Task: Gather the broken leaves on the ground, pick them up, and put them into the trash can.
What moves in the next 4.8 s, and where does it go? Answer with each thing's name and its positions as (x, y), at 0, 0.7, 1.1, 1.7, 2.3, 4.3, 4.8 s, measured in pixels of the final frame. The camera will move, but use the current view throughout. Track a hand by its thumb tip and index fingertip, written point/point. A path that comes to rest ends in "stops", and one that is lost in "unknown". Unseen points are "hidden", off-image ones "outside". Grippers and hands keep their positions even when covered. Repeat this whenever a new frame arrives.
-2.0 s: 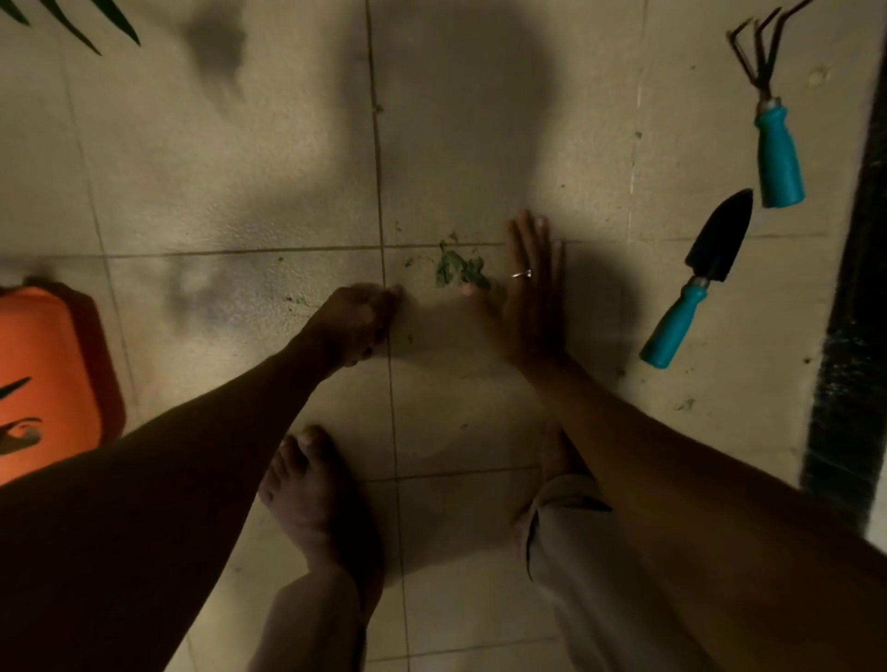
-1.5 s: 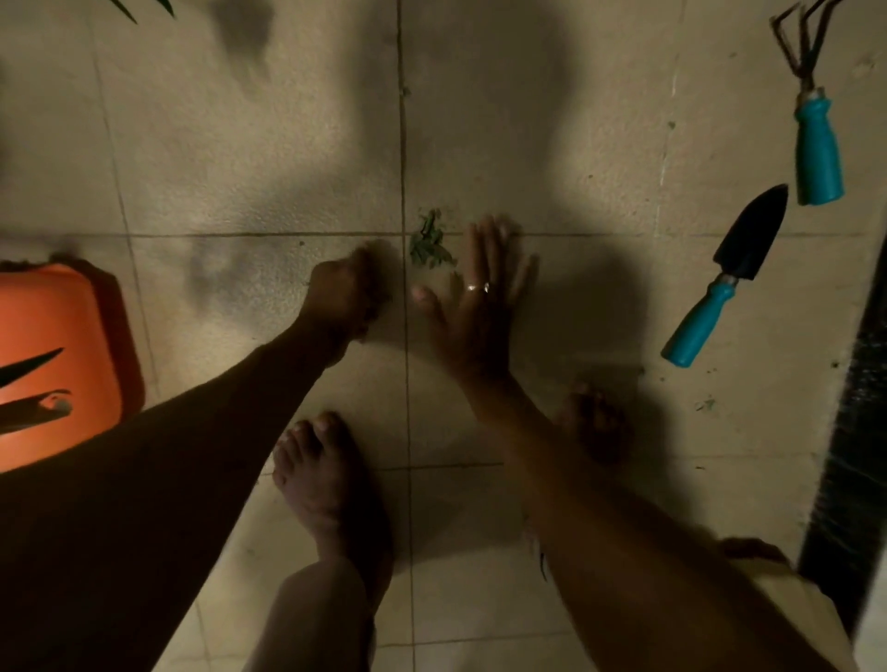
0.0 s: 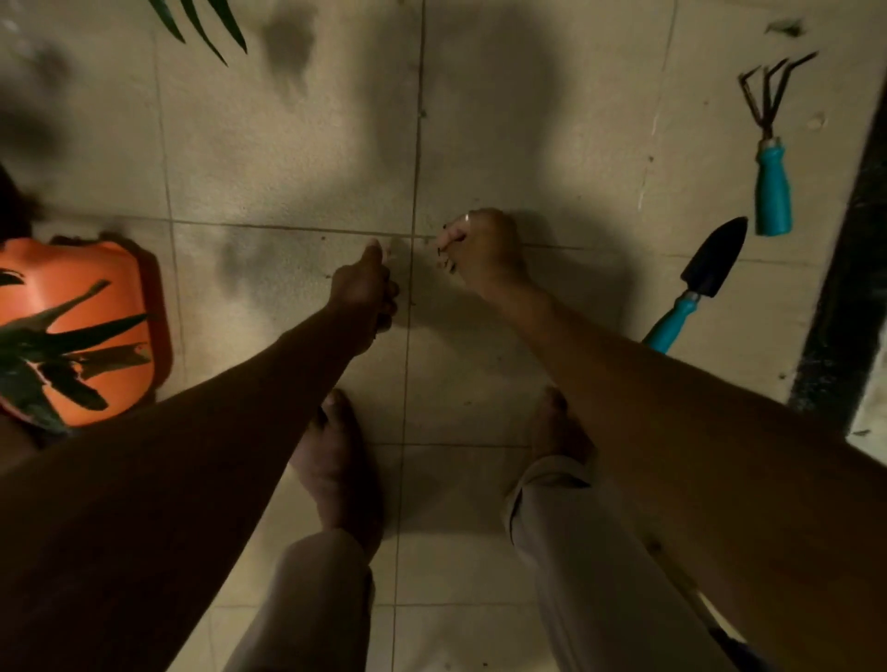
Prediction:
bunch of broken green leaves: (448, 258) (417, 308) (455, 264) (455, 264) (455, 264) (414, 201) (404, 205)
left hand: (372, 245)/(393, 275) (394, 254)/(442, 284) (332, 258)/(358, 277) (304, 257)/(302, 269) (247, 242)/(276, 253) (345, 201)/(347, 239) (344, 200)/(343, 240)
right hand: (450, 243)/(438, 245) (424, 291)/(410, 288) (412, 331)/(394, 307) (382, 280)/(375, 237) (338, 245)/(338, 193) (392, 182)/(419, 127) (426, 184)/(409, 143)

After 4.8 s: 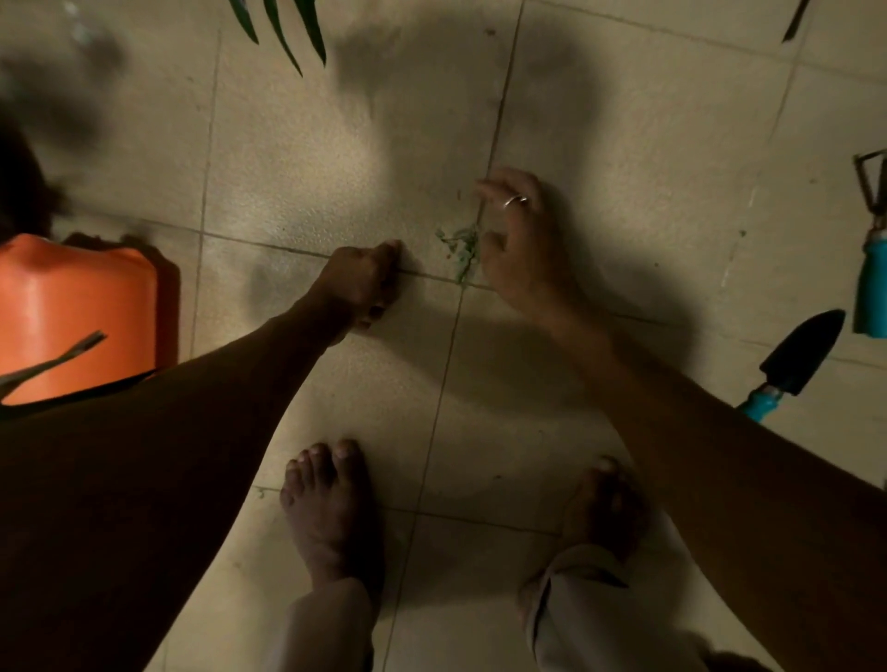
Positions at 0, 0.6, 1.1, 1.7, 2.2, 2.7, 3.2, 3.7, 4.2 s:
bunch of broken green leaves: (462, 249) (458, 271) (451, 319) (442, 384) (469, 299) hidden hidden hidden hidden
left hand: (395, 235)/(388, 280) (399, 236)/(396, 277) (410, 281)/(430, 318) (436, 324)/(460, 368) (402, 289)/(396, 335) (401, 286)/(393, 328) stops
right hand: (491, 231)/(479, 183) (465, 283)/(464, 282) (452, 312)/(448, 306) (469, 397)/(450, 395) (452, 416)/(433, 372) (439, 280)/(427, 225) (376, 213)/(415, 168) (421, 246)/(401, 196) (447, 245)/(435, 244)

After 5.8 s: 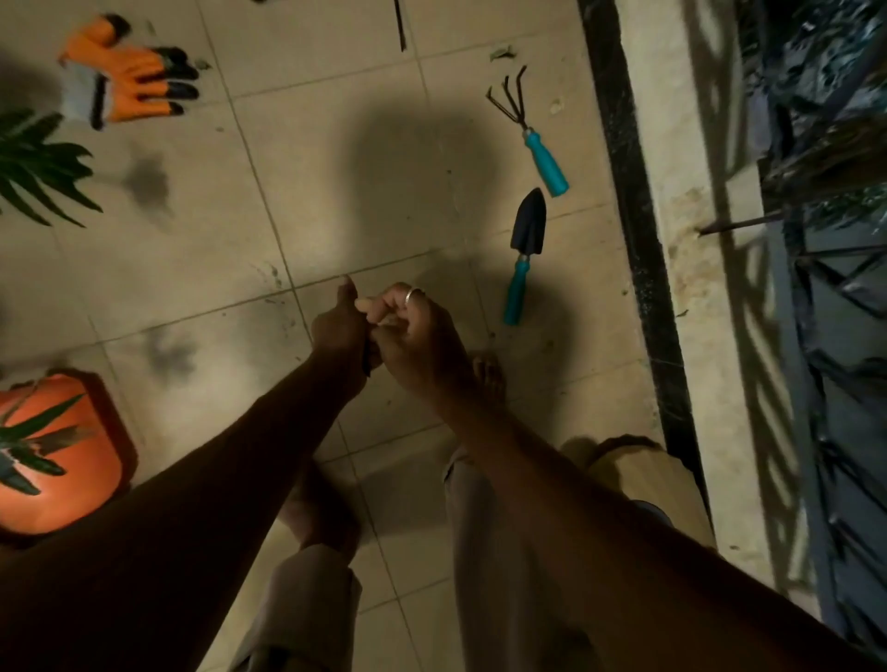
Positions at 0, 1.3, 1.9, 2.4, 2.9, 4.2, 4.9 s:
left hand: (350, 287)/(369, 309) (418, 57)/(406, 62) (425, 13)/(419, 26) outside outside (144, 80)/(201, 93) (119, 97)/(171, 108)
right hand: (377, 321)/(371, 315) (488, 22)/(485, 42) (499, 37)/(502, 48) outside outside (186, 98)/(182, 99) (165, 52)/(165, 54)

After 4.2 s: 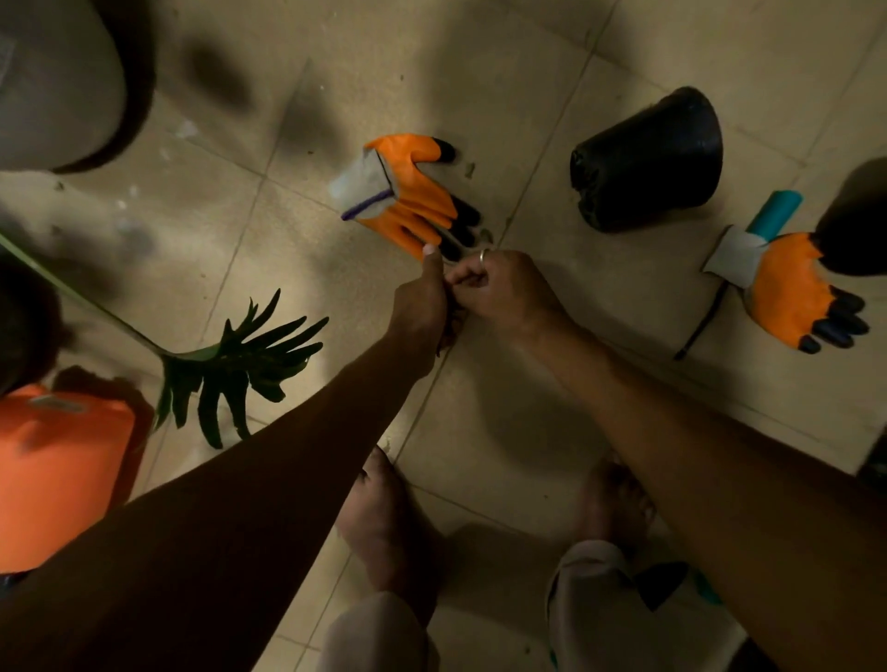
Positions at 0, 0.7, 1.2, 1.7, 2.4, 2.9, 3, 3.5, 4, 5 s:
left hand: (427, 247)/(467, 291) (392, 241)/(429, 287) (396, 221)/(446, 263) (408, 238)/(428, 281) (400, 248)/(427, 290) (387, 276)/(398, 313) (393, 280)/(408, 314) (482, 270)/(526, 307) (783, 147)/outside unknown
right hand: (450, 286)/(444, 278) (467, 224)/(465, 221) (439, 253)/(440, 265) (477, 150)/(474, 146) (416, 301)/(423, 294) (455, 298)/(461, 302) (455, 296)/(460, 299) (497, 299)/(488, 302) unknown

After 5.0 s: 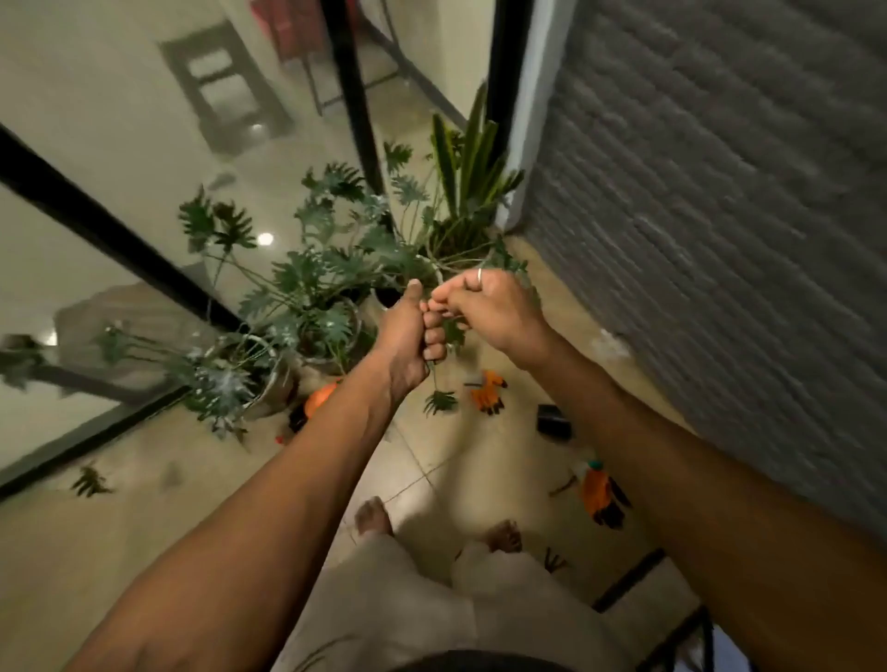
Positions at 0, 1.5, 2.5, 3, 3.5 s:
left hand: (416, 284)/(429, 307) outside outside outside outside
right hand: (447, 298)/(436, 302) outside outside outside outside

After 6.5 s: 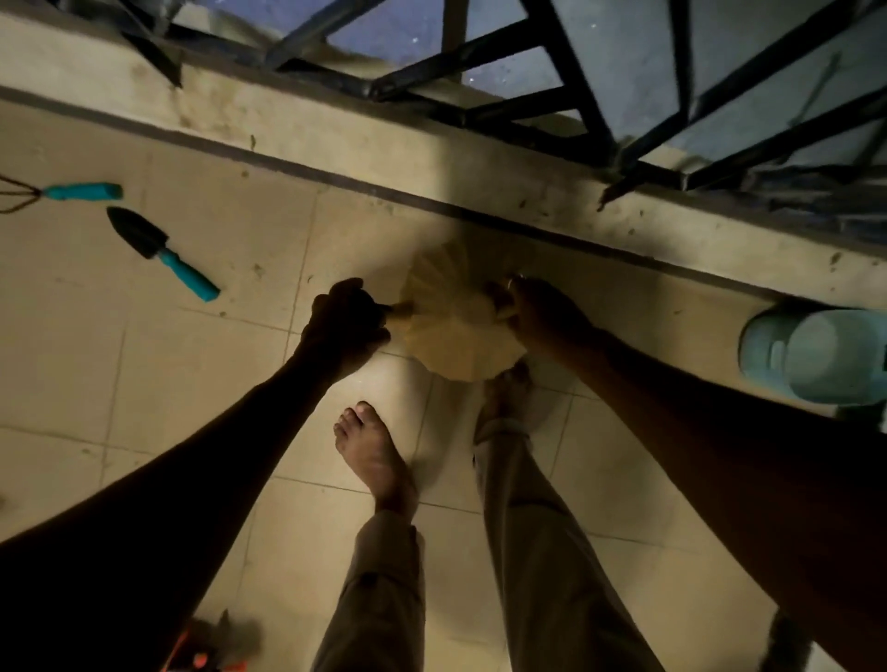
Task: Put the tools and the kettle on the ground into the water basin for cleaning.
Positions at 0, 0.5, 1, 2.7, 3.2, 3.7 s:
yellow ribbed watering kettle: (462, 312) (581, 412) outside outside outside (881, 543)
right hand: (506, 309)/(505, 277) (626, 434)/(630, 404) outside outside outside (875, 587)/(886, 576)

